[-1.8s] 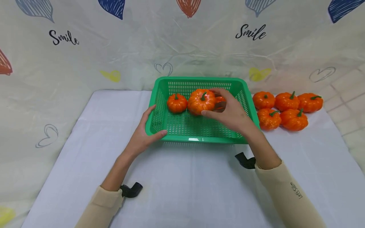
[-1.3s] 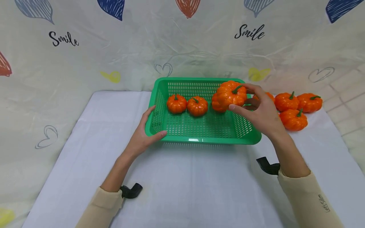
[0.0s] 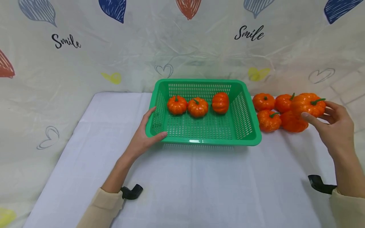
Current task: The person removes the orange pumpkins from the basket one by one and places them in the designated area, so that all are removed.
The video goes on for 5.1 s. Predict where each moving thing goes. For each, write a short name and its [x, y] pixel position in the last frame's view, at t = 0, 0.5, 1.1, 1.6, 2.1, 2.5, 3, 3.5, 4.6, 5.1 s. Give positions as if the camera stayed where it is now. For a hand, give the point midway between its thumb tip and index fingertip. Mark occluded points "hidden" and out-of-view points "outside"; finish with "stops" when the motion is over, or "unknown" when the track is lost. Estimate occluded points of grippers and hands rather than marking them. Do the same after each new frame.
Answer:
orange pumpkin: [307, 106] [320, 112] [323, 118] [319, 122] stops
right hand: [321, 106] [339, 114] [343, 120] [338, 126] [344, 122] [332, 99] [279, 95] [246, 96] [224, 99] [223, 106]

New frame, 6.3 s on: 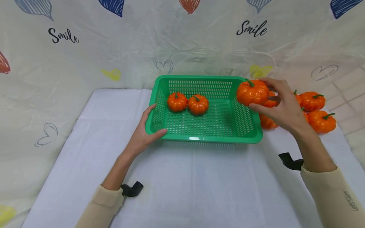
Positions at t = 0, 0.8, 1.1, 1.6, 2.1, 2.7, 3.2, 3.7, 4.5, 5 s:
orange pumpkin: [253, 93] [281, 112] [282, 123] [278, 139] [275, 142] stops
right hand: [259, 93] [291, 115] [294, 127] [286, 140] [285, 144] [291, 116] [268, 97] [236, 97] [219, 98] [211, 92]

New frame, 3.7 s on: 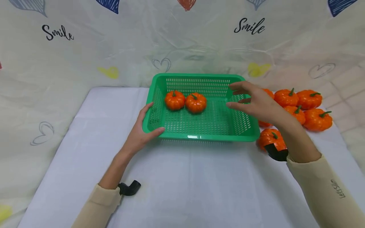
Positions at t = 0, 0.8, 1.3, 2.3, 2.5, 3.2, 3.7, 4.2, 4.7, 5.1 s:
orange pumpkin: [196, 103] [196, 103] [196, 103] [195, 103] [195, 103] [202, 95] [222, 81] [266, 83] [299, 107] [303, 131]
right hand: [233, 95] [216, 97] [209, 91] [200, 100] [199, 101] [206, 94] [228, 79] [275, 80] [306, 103] [312, 127]

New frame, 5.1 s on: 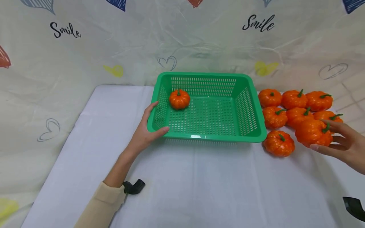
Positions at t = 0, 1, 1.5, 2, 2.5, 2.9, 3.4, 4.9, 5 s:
orange pumpkin: [313, 134] [307, 146] stops
right hand: [322, 130] [313, 142] [328, 122] [296, 92] [260, 78] [230, 73] [204, 83] [183, 101] [183, 101]

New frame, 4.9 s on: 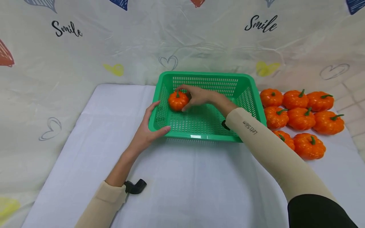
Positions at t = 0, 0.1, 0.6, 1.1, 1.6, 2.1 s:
orange pumpkin: [179, 101] [179, 101] [182, 94] [200, 68] [244, 61] [293, 75]
right hand: [184, 101] [184, 101] [188, 93] [205, 68] [251, 60] [301, 74]

